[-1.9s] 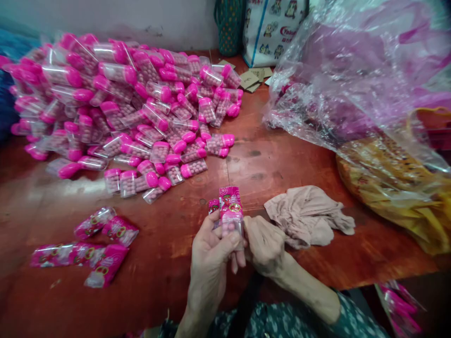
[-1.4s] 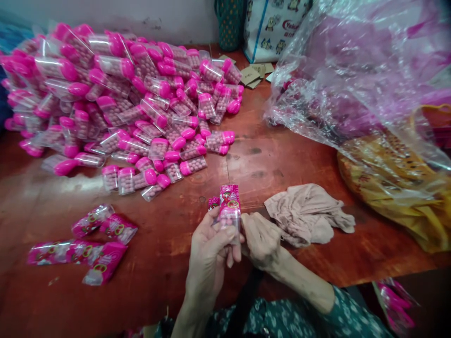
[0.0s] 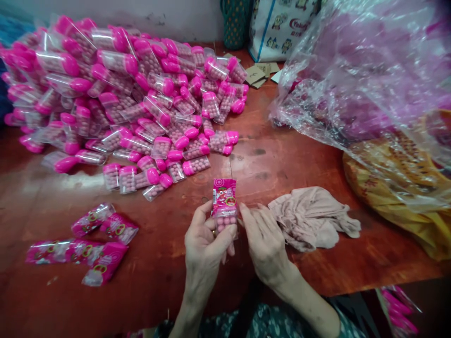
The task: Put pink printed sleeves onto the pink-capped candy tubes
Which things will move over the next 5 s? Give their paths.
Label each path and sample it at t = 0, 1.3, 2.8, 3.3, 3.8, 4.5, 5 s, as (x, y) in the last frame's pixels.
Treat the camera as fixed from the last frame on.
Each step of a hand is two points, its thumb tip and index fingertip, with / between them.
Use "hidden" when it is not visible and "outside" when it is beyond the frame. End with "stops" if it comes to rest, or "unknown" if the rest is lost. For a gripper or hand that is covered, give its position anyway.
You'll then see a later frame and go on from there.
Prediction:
candy tube with pink printed sleeve: (225, 206) (234, 213) (234, 223) (234, 232) (231, 223) (244, 207) (244, 208)
left hand: (238, 222)/(220, 204) (236, 215)/(240, 203) (247, 232)/(254, 217) (245, 224)/(258, 223) (228, 210)/(254, 214) (234, 227)/(230, 211) (232, 223)/(242, 212)
right hand: (243, 227)/(237, 207) (237, 237)/(231, 233) (248, 248)/(235, 229) (247, 240)/(235, 252) (239, 243)/(232, 254) (254, 232)/(247, 253) (245, 237)/(239, 250)

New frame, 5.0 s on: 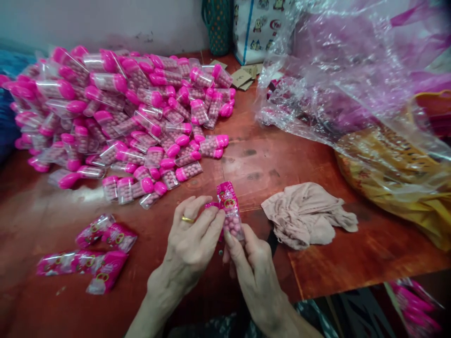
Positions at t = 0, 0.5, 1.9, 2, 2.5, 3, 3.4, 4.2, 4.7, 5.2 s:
candy tube with pink printed sleeve: (230, 210) (232, 215) (249, 216) (249, 216) (238, 206) (244, 209) (242, 211) (241, 210) (242, 210) (231, 215)
left hand: (219, 225)/(228, 215) (227, 227)/(231, 230) (251, 235)/(248, 226) (250, 234)/(246, 226) (231, 220)/(227, 211) (224, 228)/(238, 217) (233, 233)/(239, 233) (222, 235)/(241, 224) (235, 234)/(234, 235) (226, 236)/(230, 240)
right hand: (230, 239)/(227, 252) (235, 244)/(226, 249) (247, 215)/(245, 217) (243, 218)/(243, 219) (231, 230)/(226, 219) (244, 224)/(233, 221) (242, 228)/(231, 230) stops

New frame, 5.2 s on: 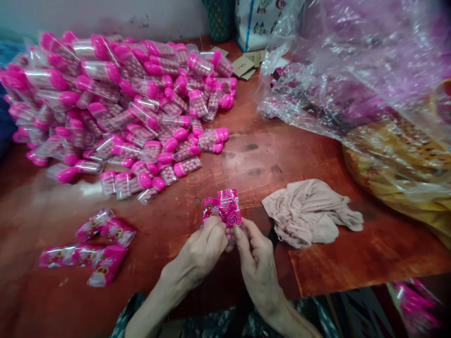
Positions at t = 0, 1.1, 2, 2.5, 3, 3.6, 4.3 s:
candy tube with pink printed sleeve: (230, 212) (221, 215) (218, 207) (233, 207) (242, 211) (245, 211) (236, 209)
left hand: (224, 233)/(229, 238) (229, 233)/(232, 235) (220, 221)/(219, 222) (230, 227)/(232, 227) (237, 228)/(236, 232) (239, 228)/(239, 229) (226, 218)/(230, 211)
right hand: (239, 230)/(229, 226) (242, 234)/(233, 236) (233, 240)/(228, 242) (231, 205)/(226, 213) (245, 201)/(233, 195) (233, 215)/(230, 199) (241, 207)/(241, 217)

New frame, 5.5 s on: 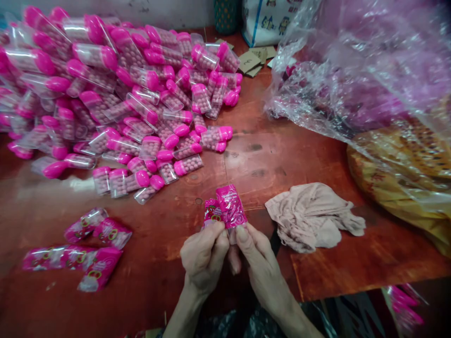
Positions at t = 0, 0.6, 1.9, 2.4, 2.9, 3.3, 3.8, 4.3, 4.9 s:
candy tube with pink printed sleeve: (232, 210) (230, 210) (230, 216) (217, 216) (227, 224) (212, 218) (216, 214) (217, 213) (218, 209)
left hand: (222, 233)/(227, 226) (224, 237)/(231, 230) (225, 228)/(232, 234) (210, 203)/(231, 210) (241, 231)/(245, 257) (211, 213)/(228, 221) (219, 213)/(227, 208) (220, 212)/(229, 208) (219, 210)/(235, 207)
right hand: (240, 227)/(235, 250) (242, 229)/(234, 243) (234, 232)/(229, 250) (223, 246)/(220, 256) (232, 262)/(227, 237) (232, 242)/(223, 224) (238, 230)/(229, 215) (236, 228)/(227, 213) (230, 233)/(222, 235)

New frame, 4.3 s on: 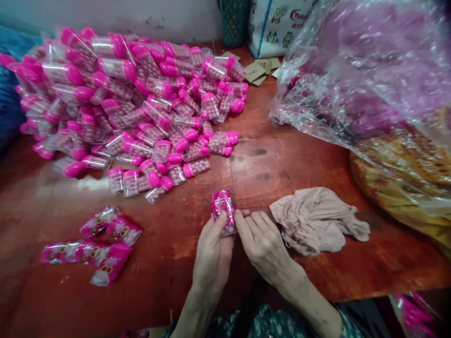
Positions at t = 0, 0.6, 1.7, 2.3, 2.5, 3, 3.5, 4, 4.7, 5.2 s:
candy tube with pink printed sleeve: (224, 213) (226, 209) (246, 233) (251, 219) (254, 220) (256, 221) (258, 226) (258, 215) (257, 217) (253, 226)
left hand: (227, 212)/(235, 208) (226, 209)/(242, 207) (255, 252)/(261, 253) (250, 241)/(253, 241) (247, 236)/(249, 242) (243, 236)/(247, 231) (251, 239)/(258, 231) (252, 234)/(256, 222) (244, 226)/(247, 224) (244, 231)/(252, 227)
right hand: (242, 228)/(234, 213) (237, 232)/(229, 234) (258, 220)/(258, 229) (265, 204)/(264, 212) (259, 210)/(264, 183) (245, 228)/(242, 224) (237, 232)/(236, 218) (261, 210)/(249, 202) (248, 223)/(245, 216) (264, 219)/(260, 206)

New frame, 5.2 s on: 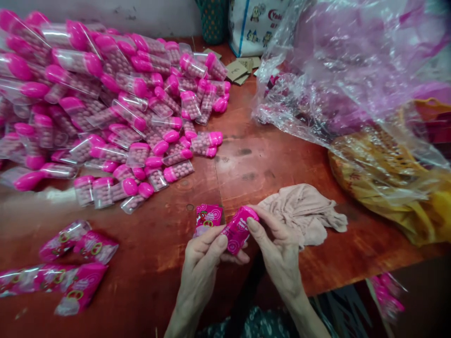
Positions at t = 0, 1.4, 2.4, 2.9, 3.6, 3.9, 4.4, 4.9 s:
candy tube with pink printed sleeve: (238, 230) (240, 247) (241, 259) (226, 263) (229, 269) (228, 255) (233, 248) (233, 249)
left hand: (229, 236)/(238, 231) (229, 245)/(238, 235) (221, 249)/(229, 258) (225, 242)/(226, 237) (232, 243)/(230, 246) (222, 233)/(221, 236) (217, 242)/(229, 232) (213, 238)/(217, 248)
right hand: (249, 221)/(245, 209) (244, 237)/(237, 228) (238, 246)/(233, 245) (240, 240)/(232, 247) (242, 239)/(243, 250) (245, 237)/(243, 240) (230, 258)/(226, 262) (230, 258)/(227, 265)

